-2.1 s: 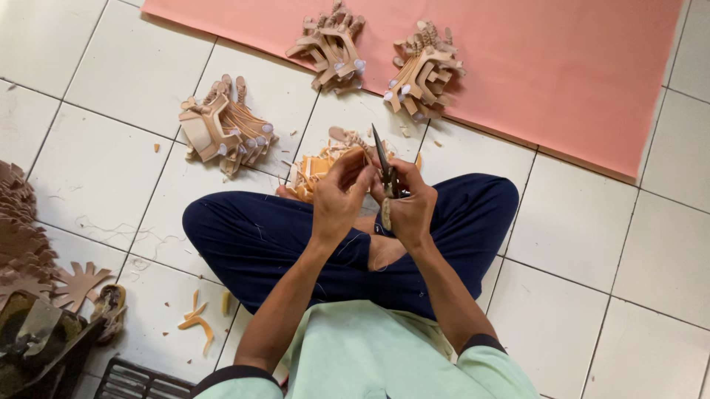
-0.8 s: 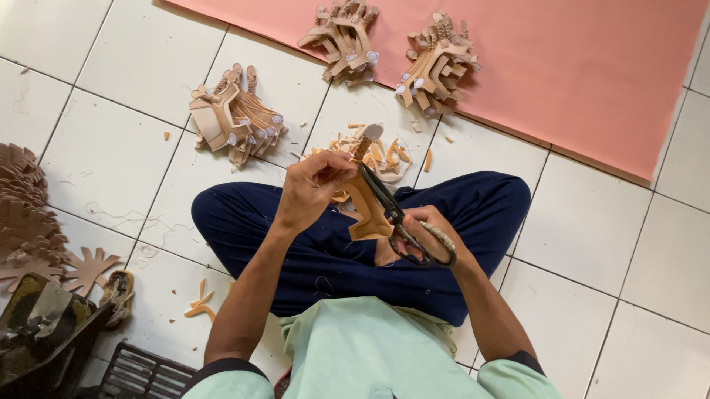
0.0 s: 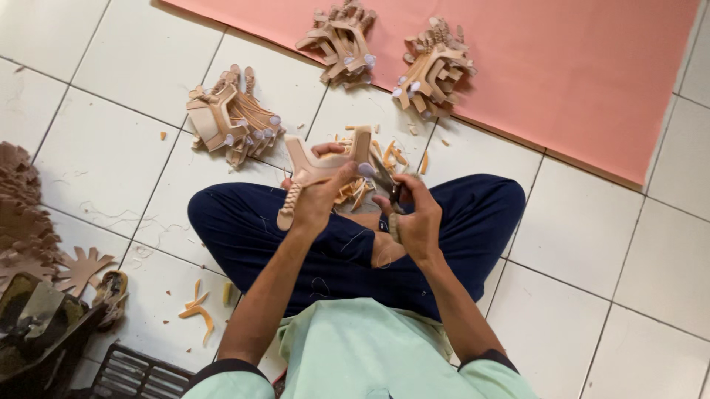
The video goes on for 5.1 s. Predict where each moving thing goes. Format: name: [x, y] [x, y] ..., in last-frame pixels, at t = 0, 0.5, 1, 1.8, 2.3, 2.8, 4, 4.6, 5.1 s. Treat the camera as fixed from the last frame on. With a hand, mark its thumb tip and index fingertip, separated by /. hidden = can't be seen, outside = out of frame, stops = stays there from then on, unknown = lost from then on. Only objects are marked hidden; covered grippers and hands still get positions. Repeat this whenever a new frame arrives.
black scissors with wrapped handle: [394, 193] [379, 211] [381, 208] [382, 211] [393, 204] [373, 215] stops
tan sandal upper with braided strap: [316, 170] [298, 165] [312, 175] [302, 146] [311, 137] [354, 133] [354, 136] [346, 139] [347, 142]
left hand: [349, 171]/[341, 156] [337, 161]/[334, 143] [349, 173]/[347, 155] [331, 169]/[344, 157] [336, 171]/[336, 155] [336, 168]/[335, 138] [339, 171]/[345, 154] [344, 178]/[342, 158] [346, 167]/[341, 138]
right hand: [375, 199]/[398, 178] [383, 225]/[373, 235] [388, 222]/[369, 222] [385, 227]/[372, 227] [394, 216]/[389, 233] [372, 226]/[364, 227] [375, 227]/[369, 240] [373, 221]/[365, 229] [379, 227]/[365, 233]

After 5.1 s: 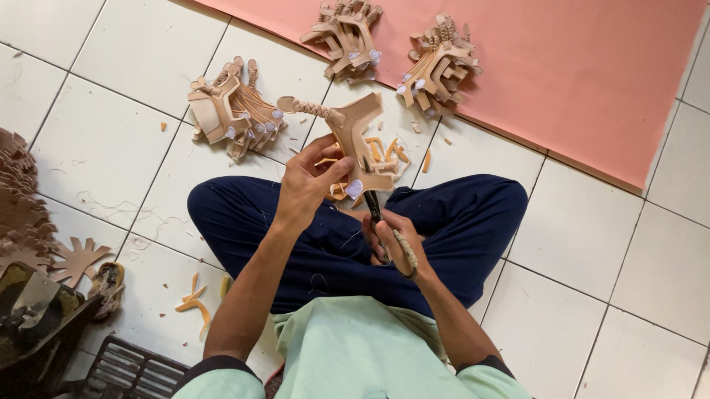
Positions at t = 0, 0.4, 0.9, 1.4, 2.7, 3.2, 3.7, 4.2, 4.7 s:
black scissors with wrapped handle: [375, 208] [379, 212] [377, 221] [380, 213] [384, 198] [400, 196] [387, 222] [388, 226] [381, 222]
tan sandal upper with braided strap: [351, 137] [354, 154] [354, 157] [362, 169] [336, 184] [327, 161] [335, 181] [335, 180] [342, 182]
left hand: [349, 163]/[344, 134] [354, 168]/[353, 139] [345, 160]/[336, 134] [342, 164]/[336, 151] [342, 163]/[341, 162] [340, 161]/[335, 155] [348, 189]/[338, 161] [344, 183]/[335, 165] [344, 181]/[340, 167]
right hand: [380, 224]/[365, 230] [379, 219]/[372, 234] [380, 227]/[368, 232] [382, 222]/[374, 238] [383, 211]/[375, 217] [396, 210]/[388, 218] [383, 239]/[387, 243] [382, 243]/[386, 243] [386, 237]/[380, 243]

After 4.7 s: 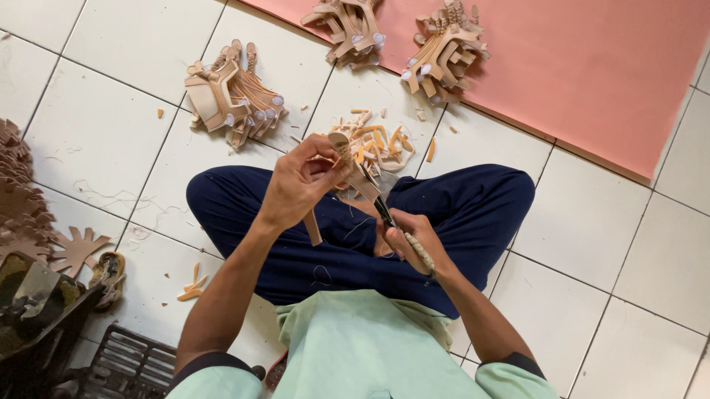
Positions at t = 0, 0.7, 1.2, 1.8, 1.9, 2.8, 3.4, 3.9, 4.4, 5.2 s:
black scissors with wrapped handle: [384, 213] [411, 182] [400, 185] [408, 180] [406, 180] [395, 155] [358, 185] [357, 195] [366, 193] [394, 185]
tan sandal upper with braided strap: [345, 173] [355, 143] [433, 45] [450, 43] stops
tan sandal upper with braided strap: [220, 90] [220, 90] [220, 90] [220, 90] [220, 90] [238, 72] [337, 141] [346, 148] [352, 153] [347, 140]
left hand: [346, 171]/[343, 157] [349, 142]/[339, 119] [421, 65]/[408, 31] [427, 87]/[429, 61] [394, 91]/[396, 77] [246, 65]/[233, 61] [323, 132]/[314, 129] [325, 140]/[318, 138] [337, 149]/[331, 149] [345, 140]/[338, 124]
right hand: [389, 229]/[382, 234] [411, 183]/[400, 200] [398, 186]/[386, 203] [413, 179]/[389, 193] [406, 176]/[390, 191] [389, 142]/[380, 162] [369, 190]/[352, 208] [371, 196]/[349, 216] [385, 193]/[358, 215] [378, 195]/[397, 175]

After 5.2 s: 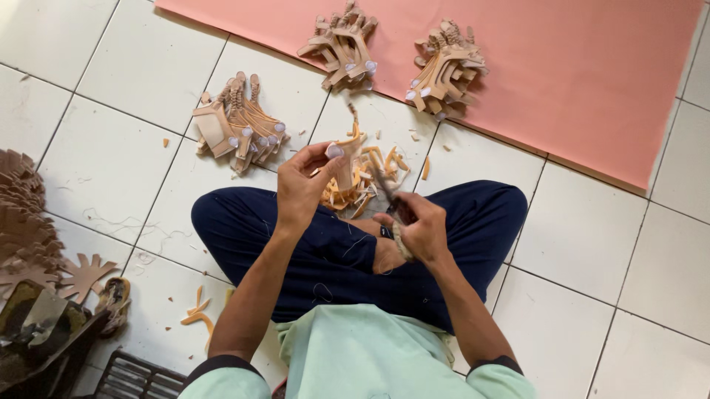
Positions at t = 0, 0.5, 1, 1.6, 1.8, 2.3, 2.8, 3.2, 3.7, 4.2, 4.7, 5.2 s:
black scissors with wrapped handle: [392, 203] [395, 202] [404, 176] [399, 193] [383, 217] [427, 167] [400, 187] [417, 176] [390, 216] [393, 220] [400, 206] [405, 198]
tan sandal upper with braided strap: [344, 162] [353, 177] [366, 134] [350, 130] [339, 127] [380, 166] [381, 162] [380, 195] [361, 194] [364, 204] [361, 186] [392, 170]
left hand: [342, 162]/[336, 147] [352, 171]/[345, 155] [368, 185]/[364, 170] [364, 160]/[362, 161] [355, 154]/[352, 155] [377, 198]/[377, 196] [380, 166]/[375, 150] [368, 172]/[372, 161] [351, 167]/[349, 160] [353, 170]/[352, 163] [339, 166]/[343, 162] [350, 183]/[380, 191]
right hand: [377, 213]/[394, 193] [376, 217]/[399, 194] [379, 179]/[389, 170] [381, 200]/[384, 194] [391, 221]/[373, 235] [395, 181]/[406, 171] [381, 182]/[394, 168] [384, 186]/[391, 178] [393, 223]/[388, 238] [405, 225]/[398, 248] [386, 219]/[389, 214] [397, 196]/[408, 184]

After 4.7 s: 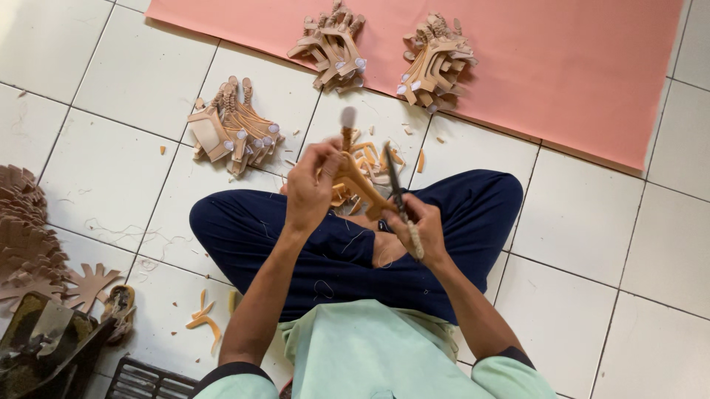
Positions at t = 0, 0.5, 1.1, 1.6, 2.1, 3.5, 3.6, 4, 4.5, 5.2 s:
black scissors with wrapped handle: [398, 199] [402, 191] [379, 208] [383, 210] [384, 196] [404, 195] [397, 182] [405, 166] [372, 214] [374, 214]
tan sandal upper with braided strap: [357, 181] [387, 162] [292, 163] [299, 165] [325, 184] [335, 145] [359, 164] [374, 159] [347, 134] [353, 139]
left hand: [335, 162]/[339, 158] [347, 179]/[377, 186] [335, 160]/[325, 147] [337, 164]/[334, 144] [359, 179]/[359, 165] [334, 169]/[328, 146] [348, 187]/[348, 158] [361, 199]/[362, 151] [338, 174]/[335, 125] [346, 181]/[340, 133]
right hand: [385, 213]/[388, 207] [394, 189]/[404, 176] [384, 218]/[370, 225] [382, 222]/[375, 230] [389, 205]/[375, 220] [375, 209]/[387, 199] [369, 197]/[382, 187] [375, 180]/[387, 173] [372, 227]/[364, 229] [369, 230]/[368, 236]

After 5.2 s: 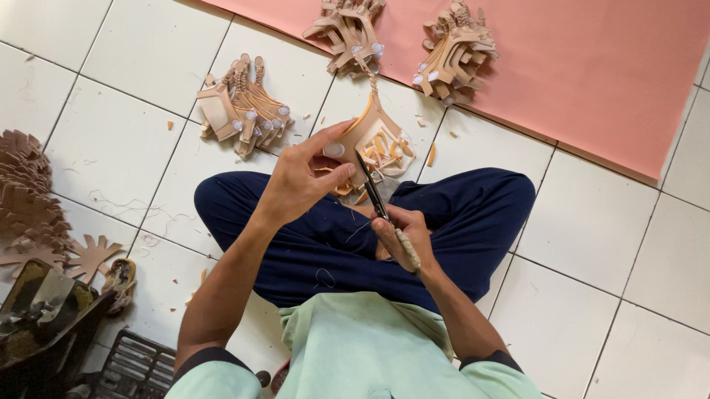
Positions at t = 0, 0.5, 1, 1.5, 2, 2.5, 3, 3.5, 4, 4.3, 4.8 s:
black scissors with wrapped handle: [378, 206] [374, 209] [382, 201] [380, 205] [386, 203] [382, 211] [379, 214] [377, 206] [381, 190] [384, 183] [384, 195]
tan sandal upper with braided strap: [363, 127] [341, 123] [362, 132] [356, 135] [362, 148] [360, 154] [357, 160] [359, 164] [383, 175] [377, 178] [335, 177]
left hand: [352, 170]/[351, 120] [335, 151]/[337, 133] [359, 171]/[354, 145] [350, 159]/[347, 135] [363, 168]/[354, 129] [349, 151]/[340, 125] [343, 154]/[336, 137] [341, 159]/[331, 146] [361, 173]/[355, 166] [354, 166]/[352, 157] [340, 154]/[347, 154]
right hand: [373, 221]/[371, 228] [375, 226]/[368, 228] [385, 211]/[371, 220] [384, 218]/[371, 225] [385, 211]/[379, 224] [383, 215]/[372, 224] [375, 216]/[370, 228] [378, 217]/[369, 229] [383, 199]/[367, 200] [385, 196]/[376, 212] [383, 208]/[374, 212]

